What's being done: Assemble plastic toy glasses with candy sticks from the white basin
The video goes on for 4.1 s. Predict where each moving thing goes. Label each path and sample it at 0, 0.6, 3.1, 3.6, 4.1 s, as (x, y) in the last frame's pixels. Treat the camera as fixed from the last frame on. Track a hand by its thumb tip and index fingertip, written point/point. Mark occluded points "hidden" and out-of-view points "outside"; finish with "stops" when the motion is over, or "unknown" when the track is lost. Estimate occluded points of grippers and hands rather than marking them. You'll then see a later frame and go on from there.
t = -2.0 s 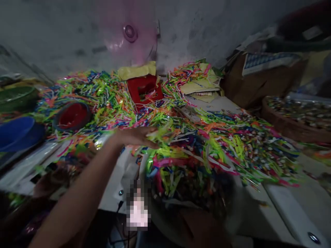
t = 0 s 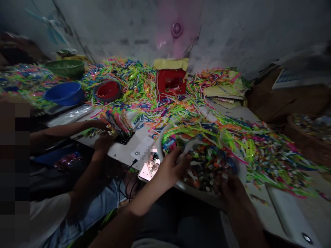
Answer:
blue toy glasses with white arms: (188, 147) (182, 157) (139, 140) stops
left hand: (192, 157)/(191, 160) (201, 160)/(198, 158) unknown
right hand: (222, 181)/(220, 175) (211, 179)/(206, 177) (194, 179)/(197, 181) unknown

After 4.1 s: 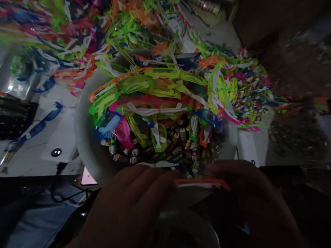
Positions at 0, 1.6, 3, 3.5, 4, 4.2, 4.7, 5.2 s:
orange toy glasses with white arms: (194, 184) hidden (172, 157) (108, 148) (30, 136) stops
pink toy glasses with white arms: (123, 134) (123, 134) (123, 134) (123, 134) (123, 134) (123, 134) (125, 138) (144, 183)
wrapped candy stick: hidden (219, 173) (207, 186) (113, 177) outside stops
wrapped candy stick: hidden hidden hidden hidden hidden hidden (199, 187) (170, 182)
right hand: (224, 188)/(210, 167) (211, 188)/(204, 170) (197, 194)/(194, 193) (197, 173)/(195, 159) (202, 175)/(201, 169) (205, 190)/(207, 184) (206, 190)/(210, 187) (177, 225)/(174, 193)

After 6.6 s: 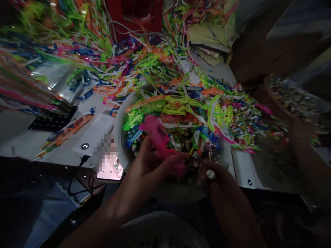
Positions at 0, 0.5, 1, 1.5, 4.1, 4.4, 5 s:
pink toy glasses with white arms: (163, 146) (170, 156) (180, 188) (177, 157) hidden (64, 125) (64, 125)
blue toy glasses with white arms: (167, 168) (167, 168) (167, 168) (167, 168) (167, 168) (173, 173) (164, 152)
wrapped candy stick: (209, 174) (199, 182) (212, 186) (213, 178) hidden (47, 152) (47, 152)
left hand: (182, 157)/(171, 138) (187, 174)/(188, 172) (182, 177)/(190, 158) (187, 155)/(184, 144) unknown
right hand: (213, 179)/(203, 164) (187, 187)/(191, 174) (212, 174)/(197, 168) (212, 179)/(206, 171) (183, 177)/(181, 166) (188, 182)/(189, 175) (183, 170)/(186, 155)

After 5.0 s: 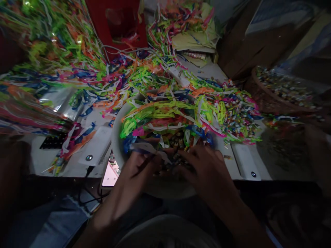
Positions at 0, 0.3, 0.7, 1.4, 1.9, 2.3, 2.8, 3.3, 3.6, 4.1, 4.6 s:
blue toy glasses with white arms: (152, 152) (156, 153) (166, 170) (165, 157) (160, 159) (161, 159) (164, 160) (120, 156) (63, 128) (79, 141) (79, 141)
yellow-green toy glasses with white arms: hidden hidden hidden hidden (161, 143) (161, 143) (161, 143) (161, 143) (161, 143) (161, 143) (166, 175)
wrapped candy stick: hidden (175, 157) (210, 161) (191, 178) (192, 179) (192, 180) (190, 181) (154, 179) hidden hidden hidden
left hand: (162, 154)/(158, 140) (164, 166)/(166, 155) (172, 185)/(171, 168) (174, 161)/(167, 144) (174, 158)/(165, 148) (173, 157)/(163, 145) (178, 163)/(172, 154) (140, 162)/(132, 145) (66, 140)/(57, 129) (149, 156)/(154, 140) (164, 182)/(172, 163)
right hand: (178, 168)/(180, 154) (175, 163)/(175, 159) (204, 163)/(203, 159) (190, 181)/(189, 174) (191, 184)/(193, 177) (193, 185)/(193, 176) (191, 183)/(186, 172) (180, 180)/(178, 170) (178, 174)/(174, 168) (177, 176)/(174, 176) (208, 178)/(206, 177)

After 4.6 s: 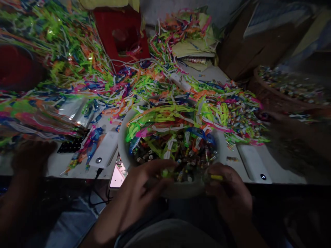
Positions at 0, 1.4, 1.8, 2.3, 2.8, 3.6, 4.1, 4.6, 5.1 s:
yellow-green toy glasses with white arms: (167, 172) (156, 159) (158, 155) (158, 157) (57, 128) (101, 124) stops
blue toy glasses with white arms: hidden hidden hidden hidden hidden hidden hidden (172, 144) (180, 164)
wrapped candy stick: (215, 178) (180, 179) (180, 176) (177, 176) (66, 165) hidden hidden hidden hidden
left hand: (165, 180)/(173, 163) (175, 162)/(164, 151) (177, 164)/(168, 154) (178, 169)/(171, 163) (75, 138)/(67, 131) (158, 149)/(159, 133) (163, 153)/(166, 150) (172, 148)/(176, 139) (174, 164)/(177, 154)
right hand: (208, 177)/(207, 176) (182, 187)/(182, 178) (183, 181)/(181, 174) (177, 181)/(177, 178) (178, 177)/(173, 173) (190, 175)/(191, 174) (184, 175)/(182, 173) (185, 174)/(183, 173) (184, 176)/(185, 170)

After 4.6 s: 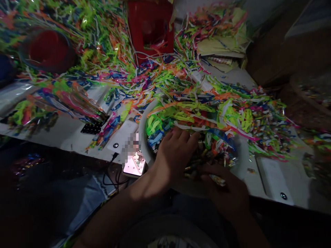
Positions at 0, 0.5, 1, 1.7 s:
blue toy glasses with white arms: (192, 141) (206, 162) (196, 160) (187, 153)
wrapped candy stick: (214, 178) (222, 175) (218, 182) (239, 174)
left hand: (193, 145)/(197, 137) (200, 160)/(202, 152) (204, 161)/(203, 144) (200, 155)/(196, 142)
right hand: (204, 174)/(201, 173) (202, 176)/(203, 170) (206, 175)/(207, 170) (239, 179)/(223, 167)

